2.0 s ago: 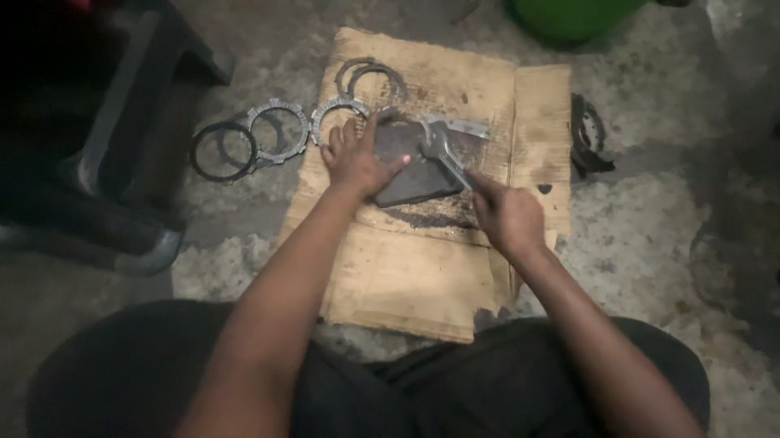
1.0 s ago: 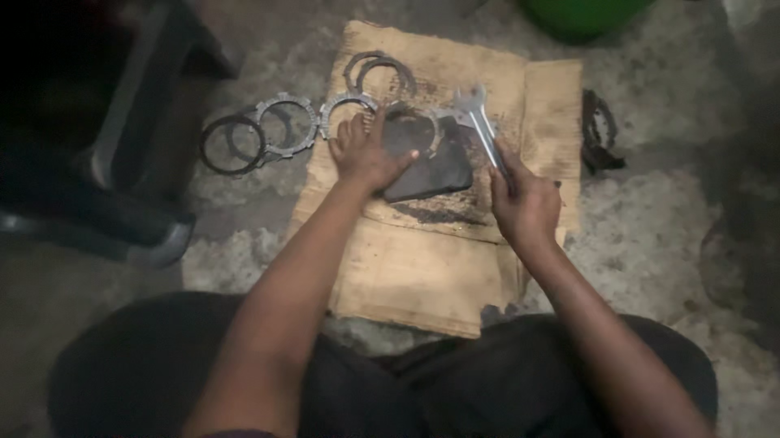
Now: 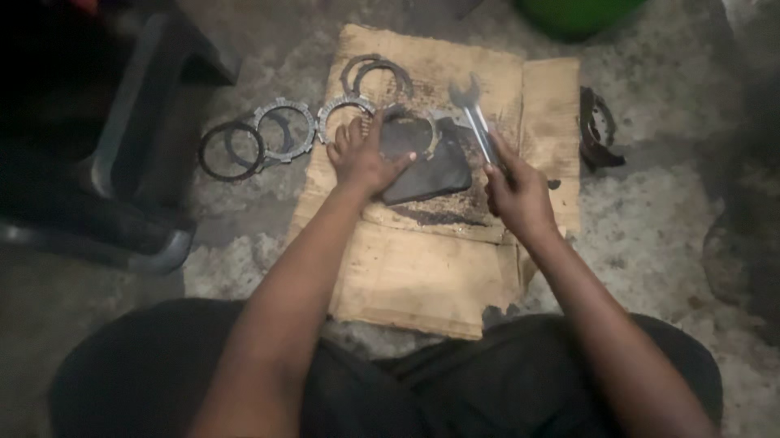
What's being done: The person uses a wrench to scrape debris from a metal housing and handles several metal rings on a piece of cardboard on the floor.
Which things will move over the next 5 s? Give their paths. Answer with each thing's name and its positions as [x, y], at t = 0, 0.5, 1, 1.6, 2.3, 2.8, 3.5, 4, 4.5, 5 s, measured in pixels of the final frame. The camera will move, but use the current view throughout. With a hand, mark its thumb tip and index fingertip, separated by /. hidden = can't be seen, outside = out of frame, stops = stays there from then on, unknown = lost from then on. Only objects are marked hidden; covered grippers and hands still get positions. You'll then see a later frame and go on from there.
silver open-ended wrench: [483, 139] [455, 176] [485, 139] [467, 157] [473, 154] [516, 148] [473, 168] [463, 165] [467, 175] [483, 144]
left hand: [414, 159]/[379, 109] [414, 162]/[377, 111] [412, 160]/[378, 108] [411, 159]/[378, 111] [410, 160]/[380, 110] [411, 159]/[375, 114] [417, 159]/[374, 105] [415, 159]/[368, 125] [414, 159]/[367, 134] [414, 158]/[367, 134]
right hand: [487, 172]/[495, 132] [466, 202]/[456, 165] [493, 176]/[495, 149] [480, 180]/[471, 147] [480, 183]/[481, 156] [514, 165]/[522, 138] [477, 193]/[476, 157] [475, 182]/[471, 159] [472, 194]/[469, 166] [497, 168]/[491, 141]

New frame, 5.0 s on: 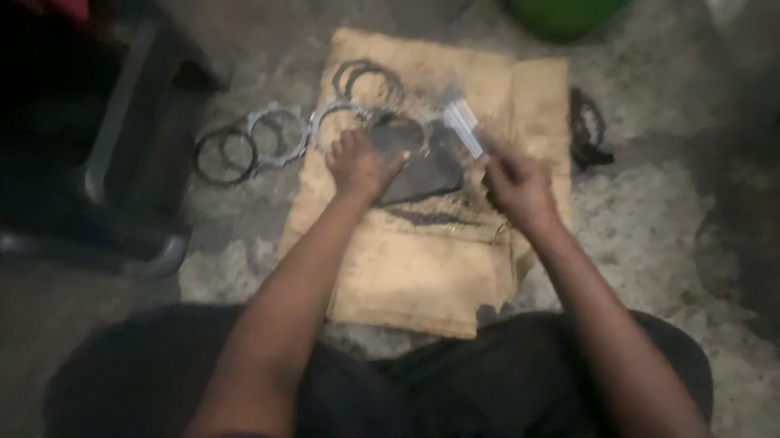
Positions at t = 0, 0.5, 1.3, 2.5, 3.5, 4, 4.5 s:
silver open-ended wrench: [473, 141] [462, 166] [478, 132] [486, 133] [484, 120] [462, 166] [483, 132]
right hand: [488, 166]/[481, 138] [470, 182]/[463, 152] [484, 162]/[487, 165] [487, 155]/[495, 158] [488, 145]/[493, 153] [467, 172]/[482, 188] [488, 153]/[501, 157]

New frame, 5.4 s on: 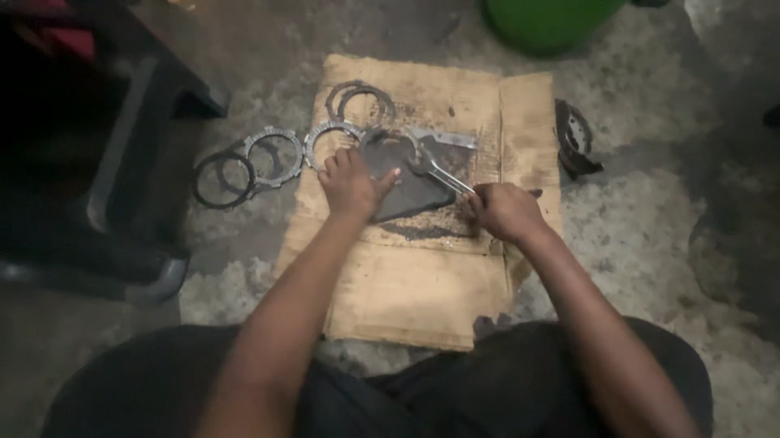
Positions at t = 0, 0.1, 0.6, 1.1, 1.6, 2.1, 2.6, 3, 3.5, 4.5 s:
silver open-ended wrench: [456, 185] [460, 171] [467, 155] [459, 175] [485, 148] [456, 191] [475, 180] [470, 182] [469, 160] [477, 131]
left hand: [397, 174]/[357, 154] [398, 175]/[356, 154] [399, 172]/[359, 151] [397, 170]/[353, 144] [399, 178]/[358, 134] [402, 185]/[373, 133] [403, 192]/[371, 135] stops
right hand: [469, 197]/[476, 201] [476, 185]/[483, 190] [473, 173]/[485, 191] [470, 185]/[484, 195] [484, 176]/[477, 171] [490, 219]/[478, 198] [495, 193]/[496, 182] [502, 188]/[494, 182] [472, 165]/[489, 172] [472, 126]/[460, 143]

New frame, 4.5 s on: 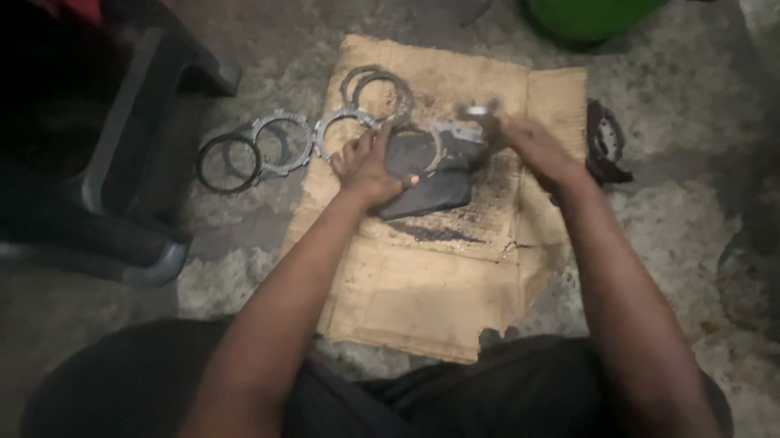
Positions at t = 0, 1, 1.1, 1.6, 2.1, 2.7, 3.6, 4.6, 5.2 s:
silver open-ended wrench: [502, 125] [476, 158] [485, 137] [485, 143] [478, 153] [559, 91] [496, 178] [482, 185] [495, 157]
right hand: [498, 120]/[483, 137] [480, 162]/[495, 158] [488, 142]/[496, 149] [492, 147]/[501, 150] [497, 149]/[496, 151] [586, 112]/[585, 110] [496, 209]/[493, 172] [499, 198]/[505, 219] [511, 173]/[508, 198]

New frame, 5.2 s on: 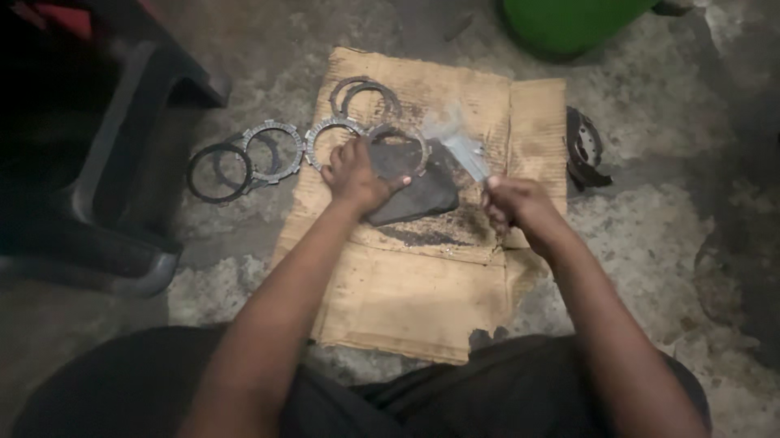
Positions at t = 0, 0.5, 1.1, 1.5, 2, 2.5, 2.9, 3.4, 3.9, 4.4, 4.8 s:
silver open-ended wrench: [475, 167] [468, 195] [479, 169] [482, 163] [455, 192] [476, 178] [474, 180] [484, 172] [479, 176] [455, 189] [465, 179]
worn metal clutch ring: [397, 151] [398, 153] [398, 153] [398, 154] [397, 155] [398, 153] [397, 162] [403, 164] [409, 157] [409, 159] [416, 160]
left hand: [409, 182]/[362, 135] [410, 184]/[359, 138] [408, 186]/[355, 139] [410, 187]/[361, 140] [409, 188]/[362, 139] [410, 186]/[360, 140] [408, 192]/[366, 139] [389, 185]/[374, 134] [403, 182]/[387, 140] [392, 180]/[385, 135] [396, 182]/[385, 138]
right hand: [491, 182]/[489, 205] [478, 193]/[484, 220] [490, 185]/[498, 221] [492, 180]/[496, 203] [467, 204]/[476, 215] [484, 195]/[491, 208] [490, 198]/[485, 190] [497, 191]/[495, 180] [491, 192]/[491, 181] [475, 212]/[456, 183] [483, 210]/[471, 177]

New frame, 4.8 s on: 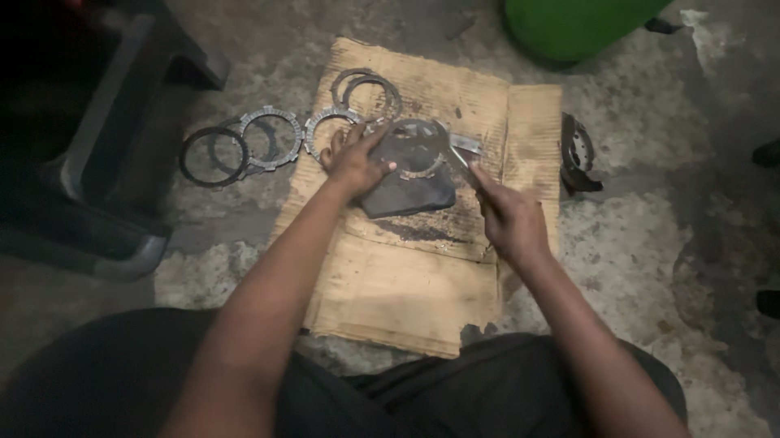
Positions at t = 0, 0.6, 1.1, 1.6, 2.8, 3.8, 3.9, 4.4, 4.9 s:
silver open-ended wrench: [467, 168] [445, 182] [464, 179] [464, 182] [456, 175] [454, 173] [443, 193] [468, 178] [450, 190]
left hand: [395, 170]/[386, 125] [390, 166]/[387, 129] [385, 157]/[377, 129] [391, 160]/[376, 133] [389, 157]/[377, 136] stops
right hand: [483, 200]/[473, 166] [469, 211]/[452, 184] [473, 199]/[480, 198] [475, 206]/[483, 197] [464, 204]/[468, 199] [465, 205]/[474, 185] [452, 208]/[459, 207] [471, 198]/[479, 187] [464, 225]/[472, 210]

